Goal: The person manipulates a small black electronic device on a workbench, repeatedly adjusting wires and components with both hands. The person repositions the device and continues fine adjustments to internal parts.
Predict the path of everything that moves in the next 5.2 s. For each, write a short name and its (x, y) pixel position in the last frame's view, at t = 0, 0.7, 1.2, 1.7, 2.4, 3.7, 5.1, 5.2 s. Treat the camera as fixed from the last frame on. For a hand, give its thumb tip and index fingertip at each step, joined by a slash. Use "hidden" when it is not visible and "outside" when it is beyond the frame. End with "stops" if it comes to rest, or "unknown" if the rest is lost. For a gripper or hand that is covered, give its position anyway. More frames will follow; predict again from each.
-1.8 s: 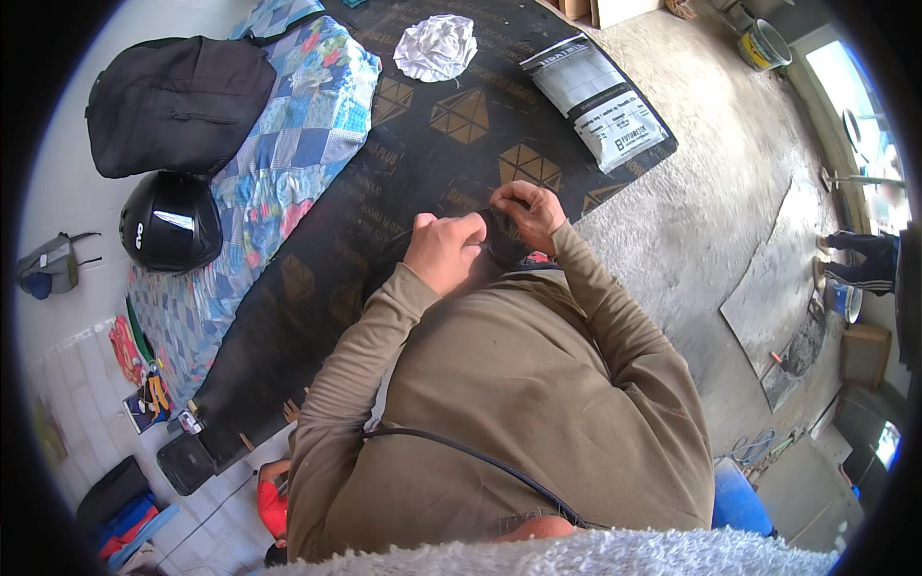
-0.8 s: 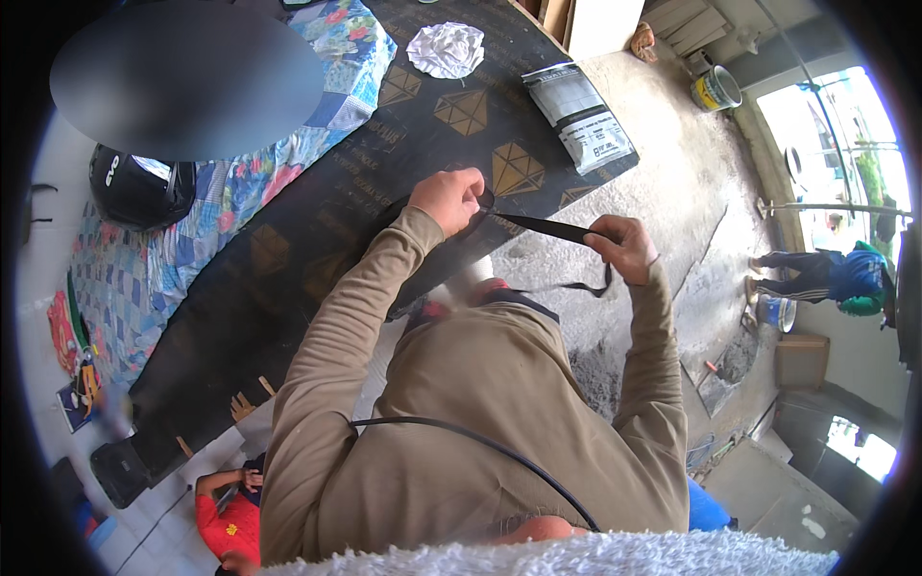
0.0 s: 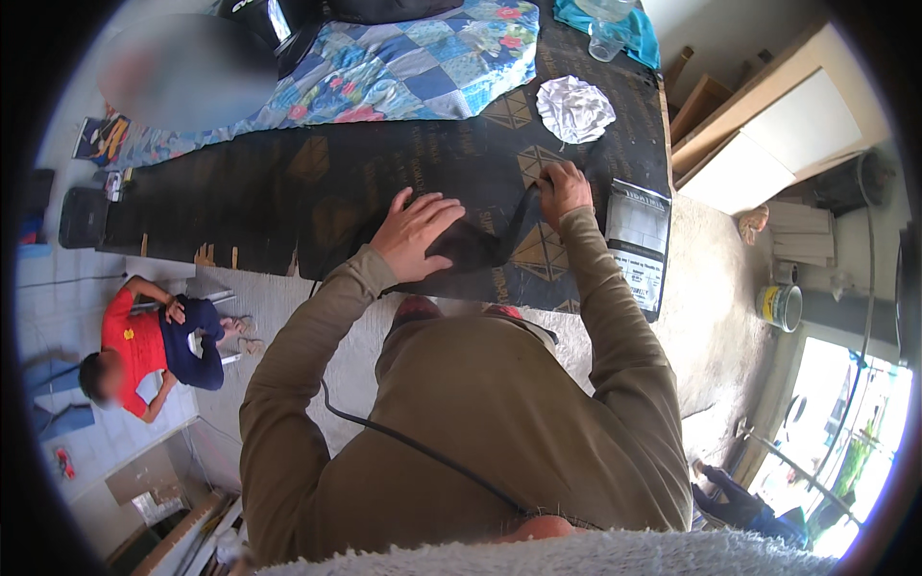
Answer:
black strapped pouch holding an electronic device: (447, 248) (448, 254) (441, 251) (443, 256) (429, 257) (413, 255) (451, 261) (450, 263)
left hand: (443, 259)/(461, 212) (439, 255)/(449, 188) (416, 242)/(417, 221) (416, 261)/(417, 249) (417, 260)/(422, 228) (382, 266)/(389, 238) (390, 254)/(426, 211) (398, 261)/(432, 210)
right hand: (541, 177)/(542, 172) (549, 268)/(563, 253) (505, 278)/(528, 248) (497, 263)/(502, 246) (470, 258)/(461, 214) (467, 274)/(460, 232) (589, 325)/(600, 288) (556, 304)/(563, 285)

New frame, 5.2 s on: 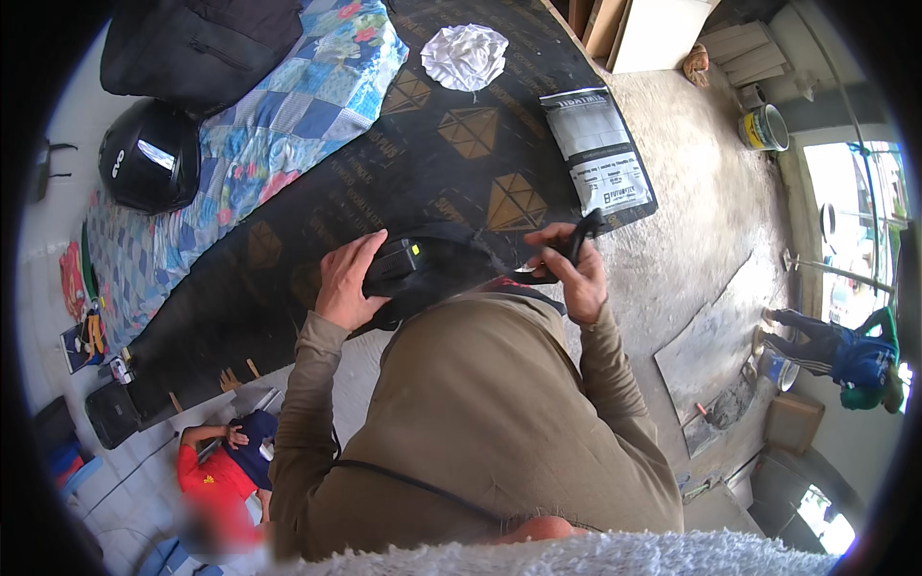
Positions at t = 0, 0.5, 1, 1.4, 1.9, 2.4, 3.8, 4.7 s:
black strapped pouch holding an electronic device: (429, 269) (450, 266) (458, 270) (455, 265) (456, 262) (461, 259) (460, 261) (452, 263)
left hand: (384, 293)/(384, 232) (456, 268)/(465, 230) (461, 259)/(462, 244) (463, 243)/(467, 236) (472, 242)/(478, 233) (464, 231)/(475, 214) (465, 246)/(465, 246) (463, 235)/(462, 237)
right hand: (548, 251)/(546, 229) (525, 252)/(521, 244) (484, 271)/(483, 262) (478, 267)/(478, 256) (486, 265)/(490, 245) (486, 238)/(480, 219) (487, 246)/(482, 239) (481, 243)/(478, 236)

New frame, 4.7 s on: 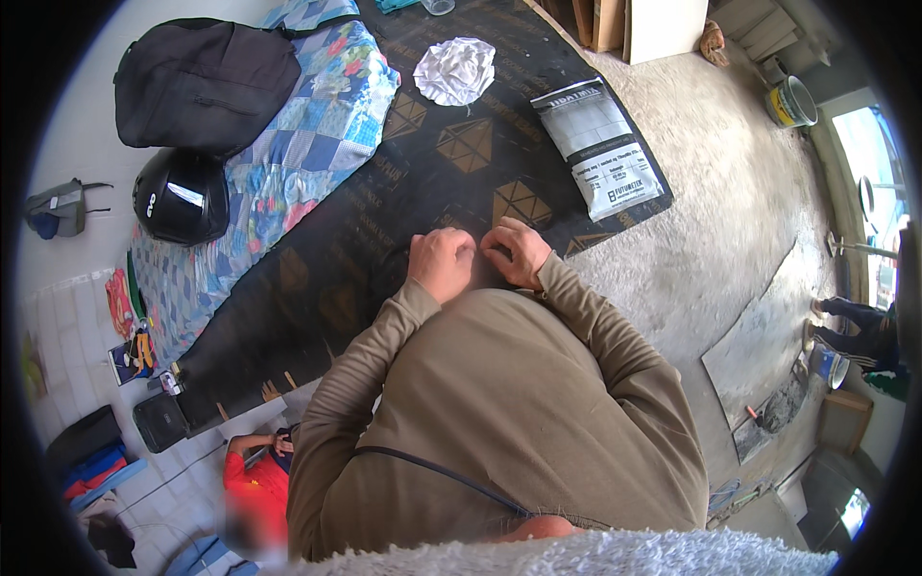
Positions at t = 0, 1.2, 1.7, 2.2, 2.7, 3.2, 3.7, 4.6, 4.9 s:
right hand: (489, 255)/(486, 248) (485, 251)/(481, 243) (487, 244)/(482, 240) stops

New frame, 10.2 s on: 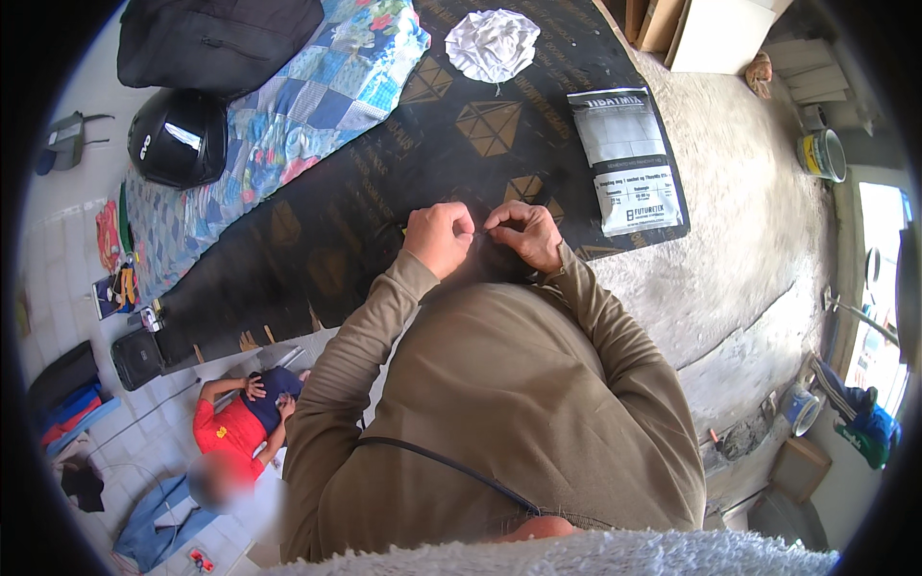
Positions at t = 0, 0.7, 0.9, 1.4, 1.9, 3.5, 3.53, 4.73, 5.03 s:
black strapped pouch holding an electronic device: (458, 264) (439, 259) stops

